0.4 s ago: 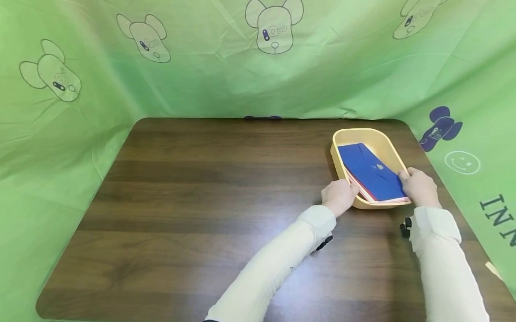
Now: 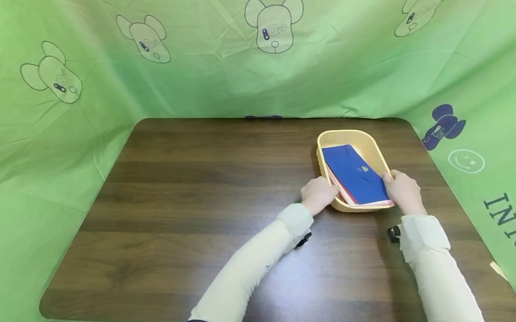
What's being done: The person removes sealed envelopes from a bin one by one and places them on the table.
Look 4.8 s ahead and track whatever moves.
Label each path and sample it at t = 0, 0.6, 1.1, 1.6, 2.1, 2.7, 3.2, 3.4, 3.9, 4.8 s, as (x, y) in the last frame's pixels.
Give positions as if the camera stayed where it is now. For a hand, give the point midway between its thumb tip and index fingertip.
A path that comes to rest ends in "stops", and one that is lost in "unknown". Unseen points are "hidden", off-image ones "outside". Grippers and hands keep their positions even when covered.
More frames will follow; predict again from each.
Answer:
yellow plastic bin: (355, 170) (305, 172) (270, 175) stops
blue envelope: (356, 174) (304, 176) (271, 178) (267, 179) (268, 179) (269, 179) (270, 177) (281, 164) (311, 137) (315, 147)
left hand: (339, 193) (284, 196) (247, 197) (243, 183) (243, 168) stops
right hand: (394, 177) (343, 179) (308, 181) (301, 182) (300, 181) (301, 197) (306, 191) (318, 184) (333, 162) (336, 172)

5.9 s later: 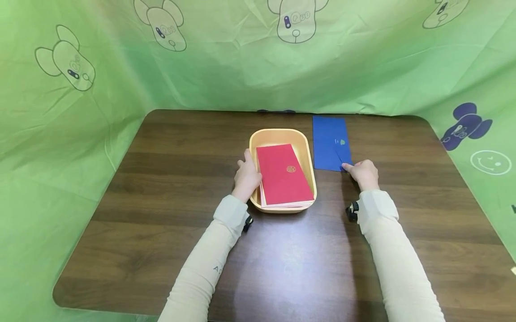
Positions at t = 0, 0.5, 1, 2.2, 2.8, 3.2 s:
right hand: (355, 168) (316, 172) (308, 191) (309, 199) (317, 187) (321, 190)

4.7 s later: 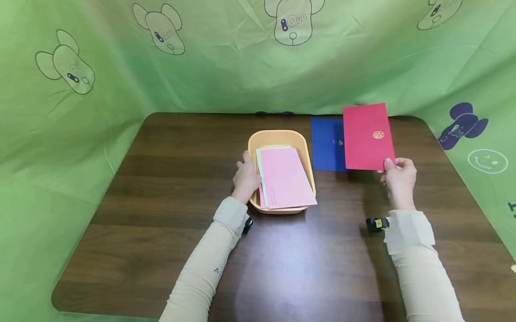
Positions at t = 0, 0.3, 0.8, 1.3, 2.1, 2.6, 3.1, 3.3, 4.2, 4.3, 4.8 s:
red envelope: (368, 136) (372, 136) (376, 148) (375, 147) stops
right hand: (398, 160) (399, 158) (398, 167) (402, 170) (397, 170) (398, 170) (399, 168) (405, 167) (322, 171) (316, 178) (317, 186)

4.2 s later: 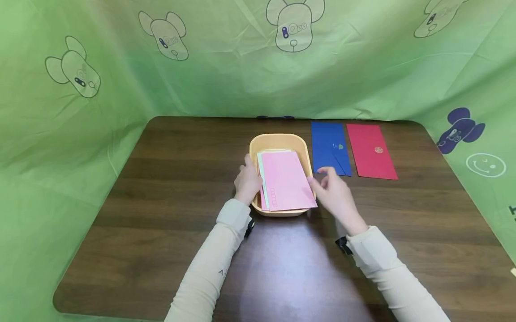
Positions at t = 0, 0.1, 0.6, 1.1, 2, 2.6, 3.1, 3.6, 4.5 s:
pink envelope: (288, 181) (288, 181) (289, 185) (295, 192) (342, 193) (344, 214) stops
right hand: (322, 174) (316, 181) (317, 189) (329, 204) (374, 231) (380, 241) (378, 242) (377, 242) (375, 245)

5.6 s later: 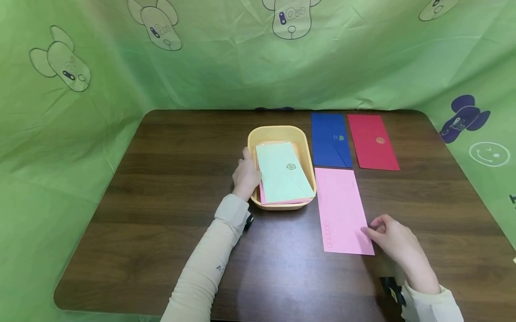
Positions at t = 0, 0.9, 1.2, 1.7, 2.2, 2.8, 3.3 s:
mint green envelope: (285, 172) (285, 172) (283, 172) (283, 172) (282, 171) (285, 173) (298, 170)
right hand: (376, 230) (308, 179) (305, 180) (305, 187) (305, 183) (315, 175) (333, 179)

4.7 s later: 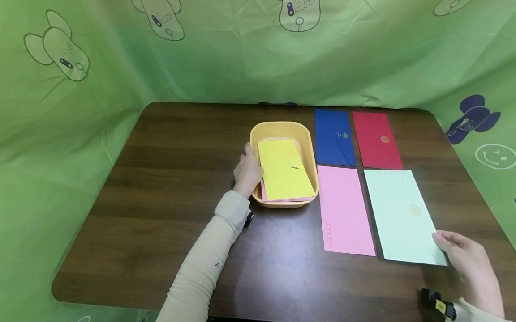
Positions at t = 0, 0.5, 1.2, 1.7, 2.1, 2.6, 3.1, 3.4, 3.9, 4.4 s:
right hand: (447, 234) (439, 239) (435, 238) (422, 220) (362, 196) (313, 186) (311, 192) stops

